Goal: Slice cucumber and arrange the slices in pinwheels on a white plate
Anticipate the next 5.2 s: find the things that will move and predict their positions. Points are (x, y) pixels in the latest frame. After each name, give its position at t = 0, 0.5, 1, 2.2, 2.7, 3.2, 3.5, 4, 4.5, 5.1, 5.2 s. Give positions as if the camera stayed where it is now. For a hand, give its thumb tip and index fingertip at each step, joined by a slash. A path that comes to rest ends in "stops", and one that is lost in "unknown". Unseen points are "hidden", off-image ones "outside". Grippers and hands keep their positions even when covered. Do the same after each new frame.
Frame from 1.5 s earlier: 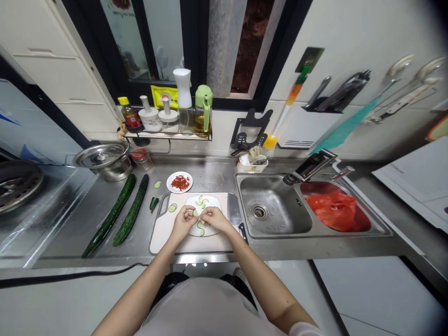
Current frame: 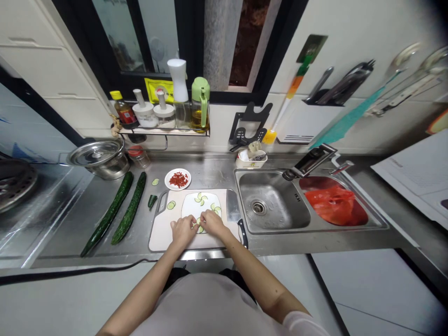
thin cucumber slice: (171, 205) (171, 205) (171, 205) (171, 205) (170, 205) (172, 204) (182, 205) (195, 204) (193, 200) stops
left hand: (196, 224)/(195, 224) (197, 223)/(195, 226) (196, 223)/(196, 225) (192, 215)/(192, 217) (171, 206)/(168, 203) (170, 206)/(170, 204) (182, 203)/(180, 202) (195, 207)/(195, 205) (189, 198)/(190, 202) (192, 203)/(189, 197) (192, 203)/(189, 196)
right hand: (202, 221)/(202, 222) (203, 220)/(202, 220) (206, 219)/(205, 221) (206, 216)/(203, 216) (210, 216)/(206, 217) (209, 216)/(205, 217) (206, 211)/(203, 212) (199, 206)/(195, 205) (199, 203)/(195, 202) (196, 206)/(193, 205) (196, 207)/(193, 206)

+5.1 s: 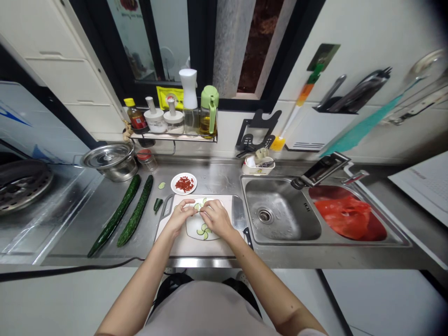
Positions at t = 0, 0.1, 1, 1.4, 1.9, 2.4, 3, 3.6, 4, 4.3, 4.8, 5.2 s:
thin cucumber slice: (198, 206) (198, 206) (195, 205) (194, 206) (194, 210) (194, 211) (193, 212) (194, 212) (193, 212) (193, 211) (193, 211) (194, 216)
left hand: (198, 209)/(195, 202) (197, 209)/(194, 202) (197, 210)/(193, 200) (196, 210)/(192, 200) (196, 212)/(193, 205) (190, 213)/(192, 208) (190, 212)/(193, 210) (191, 212)/(193, 210) (191, 212)/(194, 210) (191, 212)/(194, 210) (191, 212)/(194, 210) (175, 207)/(176, 202)
right hand: (202, 213)/(199, 211) (201, 213)/(198, 212) (199, 211)/(197, 213) (198, 211)/(197, 213) (198, 214)/(196, 217) (197, 215)/(196, 217) (197, 217)/(196, 217) (196, 219)/(196, 218) (196, 219)/(196, 218) (196, 220)/(196, 218) (195, 219)/(195, 218) (205, 210)/(203, 208)

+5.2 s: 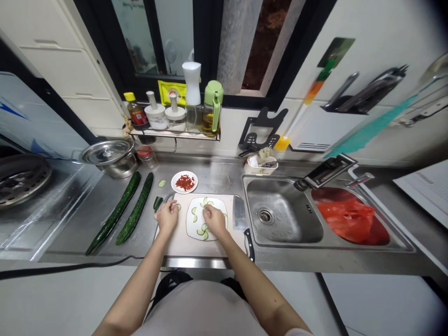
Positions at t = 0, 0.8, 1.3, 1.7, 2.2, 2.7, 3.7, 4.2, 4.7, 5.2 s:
thin cucumber slice: hidden (177, 208) (177, 207) (179, 206) (199, 206) (200, 206) (194, 202) (193, 204) (194, 208) (194, 212)
left hand: (175, 206)/(176, 201) (173, 211)/(169, 207) (178, 208)/(173, 207) (178, 206)/(177, 205) (198, 204)/(195, 202) (195, 200)/(201, 201) (197, 204)/(194, 192) (195, 206)/(194, 197) (191, 209)/(191, 205) (190, 214)/(191, 211)
right hand: (206, 210)/(204, 207) (234, 222)/(231, 221) (232, 224)/(229, 222) (230, 224)/(227, 223) (207, 208)/(206, 204) (205, 205)/(203, 206) (200, 207)/(201, 209) (199, 206)/(200, 208) (199, 208)/(199, 209) (199, 211)/(197, 211)

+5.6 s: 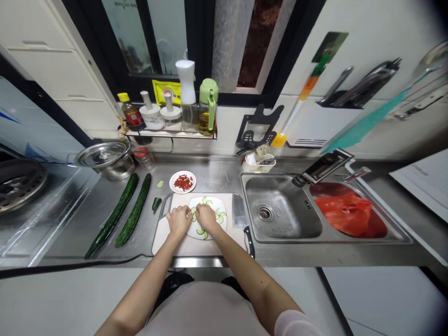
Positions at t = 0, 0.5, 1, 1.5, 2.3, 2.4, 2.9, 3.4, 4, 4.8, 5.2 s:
right hand: (198, 210)/(197, 211) (197, 211)/(195, 211) (197, 212)/(195, 214) (197, 212)/(195, 214) (200, 213)/(199, 215) (201, 214)/(199, 216) (202, 213)/(200, 214) (216, 210)/(212, 209) (222, 213)/(217, 212) (208, 188)/(206, 189) (194, 180)/(192, 181)

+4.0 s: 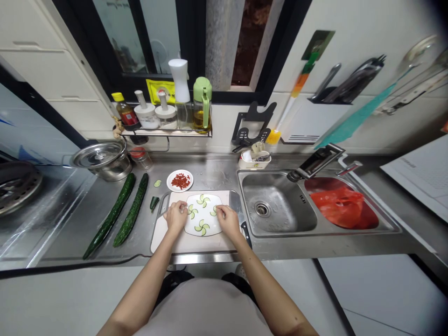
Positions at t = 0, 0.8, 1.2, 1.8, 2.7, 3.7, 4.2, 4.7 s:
small red chili piece: hidden hidden hidden (185, 177) (205, 193) (204, 200) stops
left hand: (184, 209)/(186, 205) (184, 214)/(185, 211) (186, 215)/(187, 212) (183, 216)/(184, 212) (191, 205)/(191, 202) (201, 198)/(198, 196) stops
right hand: (219, 209)/(214, 208) (205, 185)/(203, 186) (191, 178)/(189, 179) (186, 177)/(185, 178) (208, 194)/(205, 195) (206, 199)/(205, 201) stops

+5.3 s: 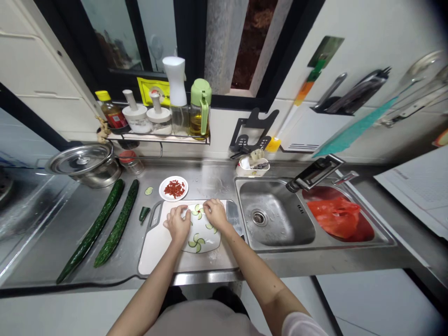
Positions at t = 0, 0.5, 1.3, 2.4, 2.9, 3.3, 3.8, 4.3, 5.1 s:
small red chili piece: hidden hidden (178, 184) (186, 206) (197, 212) (202, 215) (213, 223) stops
left hand: (188, 211)/(187, 208) (185, 222)/(184, 219) (181, 225)/(181, 222) (184, 209)/(184, 206) (193, 212)/(193, 213) (198, 215)/(199, 215) (204, 221)/(203, 220) (210, 222)/(208, 222) (210, 222)/(209, 222)
right hand: (205, 206)/(203, 207) (190, 189)/(188, 190) (179, 185)/(176, 185) (188, 204)/(189, 205) (200, 211)/(200, 212) (204, 213)/(205, 215) (215, 221)/(215, 225) stops

